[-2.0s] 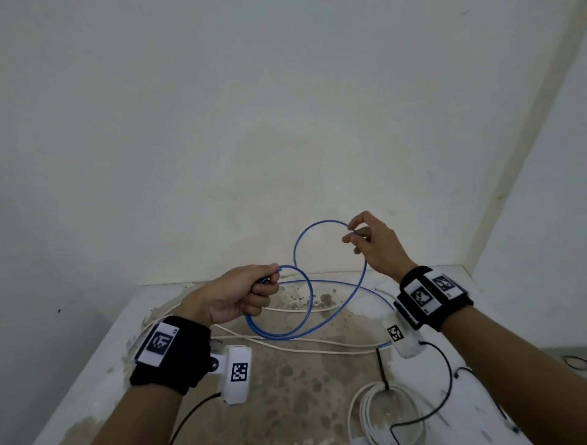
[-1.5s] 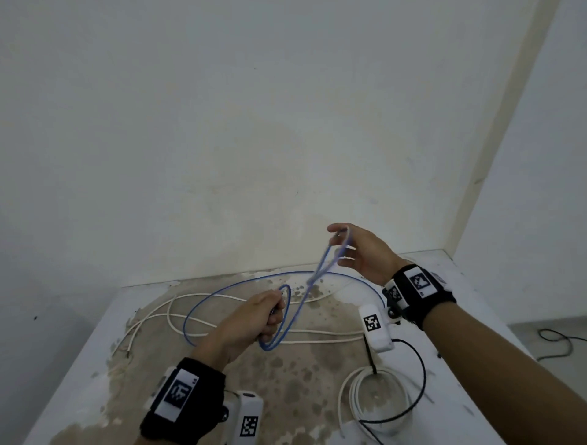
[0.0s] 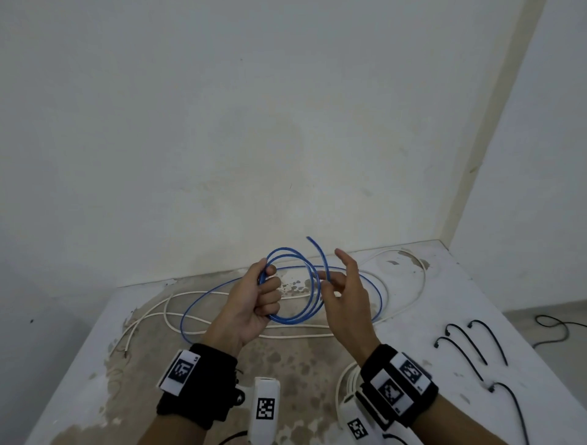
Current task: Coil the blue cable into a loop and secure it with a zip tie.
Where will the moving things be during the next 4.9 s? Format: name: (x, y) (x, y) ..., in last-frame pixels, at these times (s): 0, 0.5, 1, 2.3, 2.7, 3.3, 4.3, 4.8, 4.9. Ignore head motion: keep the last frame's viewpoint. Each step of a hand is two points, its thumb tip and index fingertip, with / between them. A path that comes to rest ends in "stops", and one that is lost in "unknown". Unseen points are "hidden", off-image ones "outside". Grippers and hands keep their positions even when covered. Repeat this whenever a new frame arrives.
blue cable: (292, 286) (304, 289) (313, 295) (313, 281) (345, 309) (386, 335) (376, 340) (365, 308) (364, 304)
black zip tie: (515, 404) (515, 404) (515, 404) (515, 404) (515, 404) (515, 404) (528, 416) (437, 315) (415, 289)
left hand: (266, 261)/(268, 275) (278, 251)/(286, 251) (303, 264)/(310, 260) (272, 269)/(276, 259) (328, 266)/(336, 288) (381, 280)/(383, 305) (362, 293)/(366, 315) (347, 269)/(353, 292) (341, 265)/(348, 287)
right hand: (324, 282)/(326, 259) (327, 270)/(316, 255) (337, 270)/(324, 251) (335, 246)/(345, 266) (348, 259)/(354, 283) (398, 287)/(413, 316) (516, 402)/(517, 399) (436, 294)/(439, 298) (421, 283)/(423, 285)

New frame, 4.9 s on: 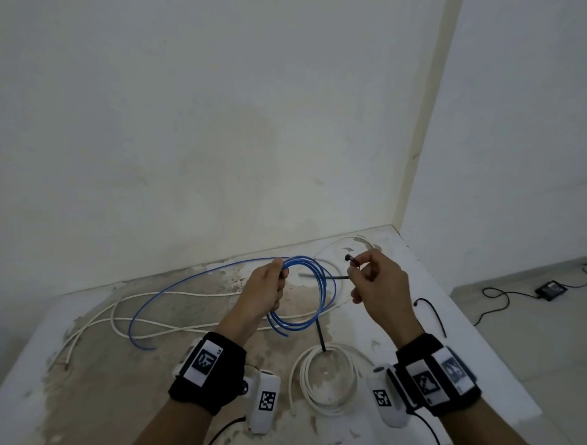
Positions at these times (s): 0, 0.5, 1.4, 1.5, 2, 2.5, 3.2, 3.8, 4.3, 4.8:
blue cable: (301, 294) (295, 304) (282, 334) (280, 338) (282, 329) (277, 326) (274, 327) (275, 331) (280, 331) (280, 333)
black zip tie: (336, 276) (291, 256) (278, 275) (281, 277) (284, 278) (280, 279) (278, 281) (281, 280) (289, 283) (287, 286)
left hand: (278, 256)/(285, 278) (280, 265)/(288, 289) (277, 278)/(293, 278) (279, 282)/(295, 281) (272, 268)/(288, 271) (269, 271)/(282, 277) (270, 271)/(283, 277) (276, 270)/(291, 281) (282, 274)/(296, 289) (284, 277)/(299, 288)
right hand: (354, 269)/(355, 270) (305, 266)/(306, 274) (295, 278)/(296, 251) (292, 281)/(293, 248) (297, 280)/(287, 273) (290, 285)/(288, 274) (286, 286)/(286, 276) (292, 275)/(286, 269) (301, 266)/(297, 272) (296, 269)/(296, 272)

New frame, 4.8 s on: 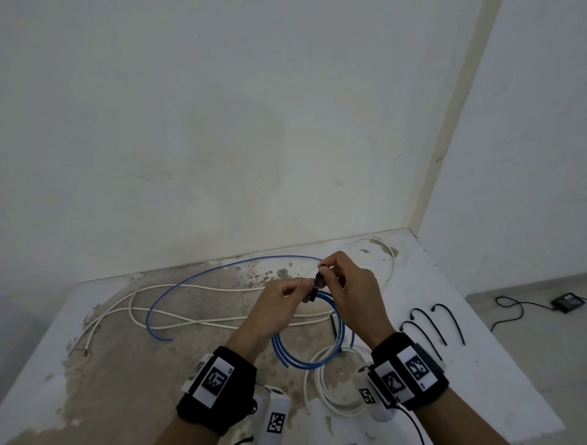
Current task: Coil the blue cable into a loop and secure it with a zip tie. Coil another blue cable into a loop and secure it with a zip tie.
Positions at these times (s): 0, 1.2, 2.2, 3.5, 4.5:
blue cable: (308, 331) (313, 330) (301, 328) (278, 393) (278, 393)
black zip tie: (316, 285) (325, 268) (310, 272) hidden hidden
left hand: (311, 275)/(326, 288) (319, 281)/(322, 296) (276, 297)/(286, 303) (338, 307)/(333, 304) (304, 238)/(313, 248)
right hand: (322, 268)/(323, 271) (334, 237)/(333, 245) (321, 305)/(309, 302) (345, 413)/(349, 402) (332, 317)/(332, 306)

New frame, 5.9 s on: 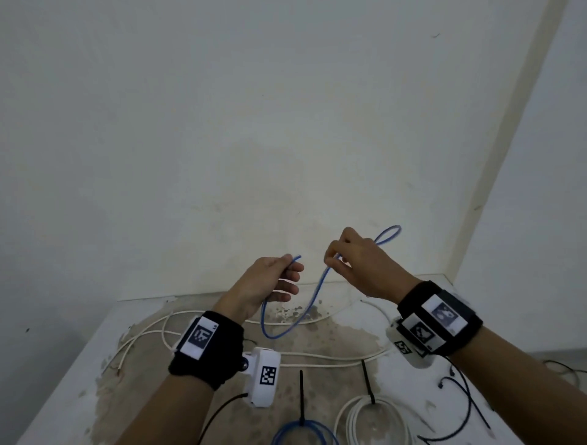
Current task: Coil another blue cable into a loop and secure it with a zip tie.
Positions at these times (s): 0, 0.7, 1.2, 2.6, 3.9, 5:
blue cable: (314, 298) (304, 287) (309, 295) (328, 346) (308, 337) (299, 324)
left hand: (291, 252)/(303, 270) (284, 240)/(308, 242) (290, 253)/(296, 263) (300, 323)/(305, 342) (303, 300)/(315, 316) (277, 286)/(286, 298)
right hand: (329, 256)/(329, 258) (291, 316)/(288, 312) (313, 337)/(314, 354) (375, 301)/(364, 301) (315, 327)/(320, 334) (354, 368)/(338, 372)

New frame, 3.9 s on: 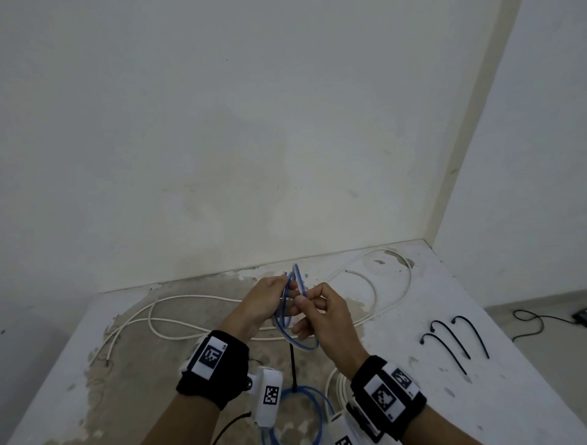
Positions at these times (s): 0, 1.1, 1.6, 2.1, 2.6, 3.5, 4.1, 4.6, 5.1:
blue cable: (295, 310) (286, 300) (308, 307) (314, 320) (336, 330) (346, 334) (346, 296) (361, 311) (364, 304)
left hand: (286, 274)/(299, 289) (258, 263)/(268, 274) (282, 277)/(288, 294) (300, 277)/(304, 298) (320, 286)/(329, 300) (329, 269)/(342, 278) (315, 278)/(327, 276) (349, 273)/(366, 292) (343, 260)/(356, 279)
right hand: (299, 299)/(304, 305) (340, 334)/(324, 339) (340, 278)/(317, 271) (323, 280)/(311, 279) (342, 291)/(337, 299) (344, 293)/(353, 306) (370, 265)/(352, 269) (386, 275)/(371, 275) (387, 301)/(379, 280)

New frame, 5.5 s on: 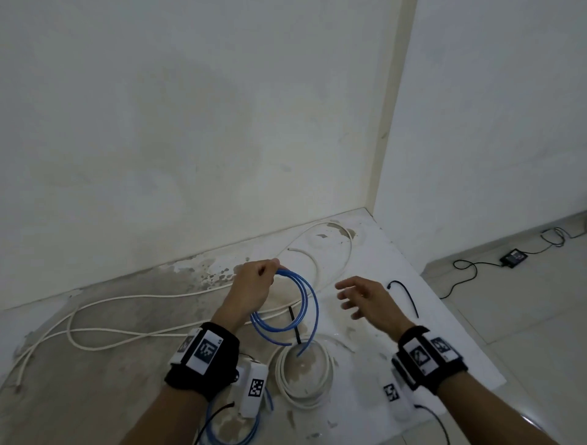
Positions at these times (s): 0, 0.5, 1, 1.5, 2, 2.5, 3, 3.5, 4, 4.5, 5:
blue cable: (285, 308) (275, 317) (269, 303) (266, 302) (257, 307) (264, 325) (261, 332) (255, 329) (254, 330) (256, 333) (258, 347)
black zip tie: (367, 315) (361, 314) (339, 256) (284, 267) (248, 274) (251, 275) (245, 279) (250, 278) (252, 277) (255, 281) (249, 298)
left hand: (274, 255)/(289, 272) (262, 270)/(279, 283) (242, 265)/(260, 285) (241, 263)/(255, 289) (238, 264)/(259, 278) (250, 275)/(262, 258) (245, 278)/(257, 270) (240, 280)/(251, 268) (243, 280)/(255, 271) (242, 284)/(256, 275) (249, 291)/(262, 284)
right hand: (345, 290)/(335, 289) (365, 313)/(363, 311) (344, 262)/(340, 259) (294, 258)/(293, 256) (263, 276)/(269, 281) (275, 274)/(270, 289) (264, 283)/(262, 278) (266, 273)/(268, 263) (268, 271)/(266, 263) (265, 279)/(265, 274) (262, 286)/(261, 286)

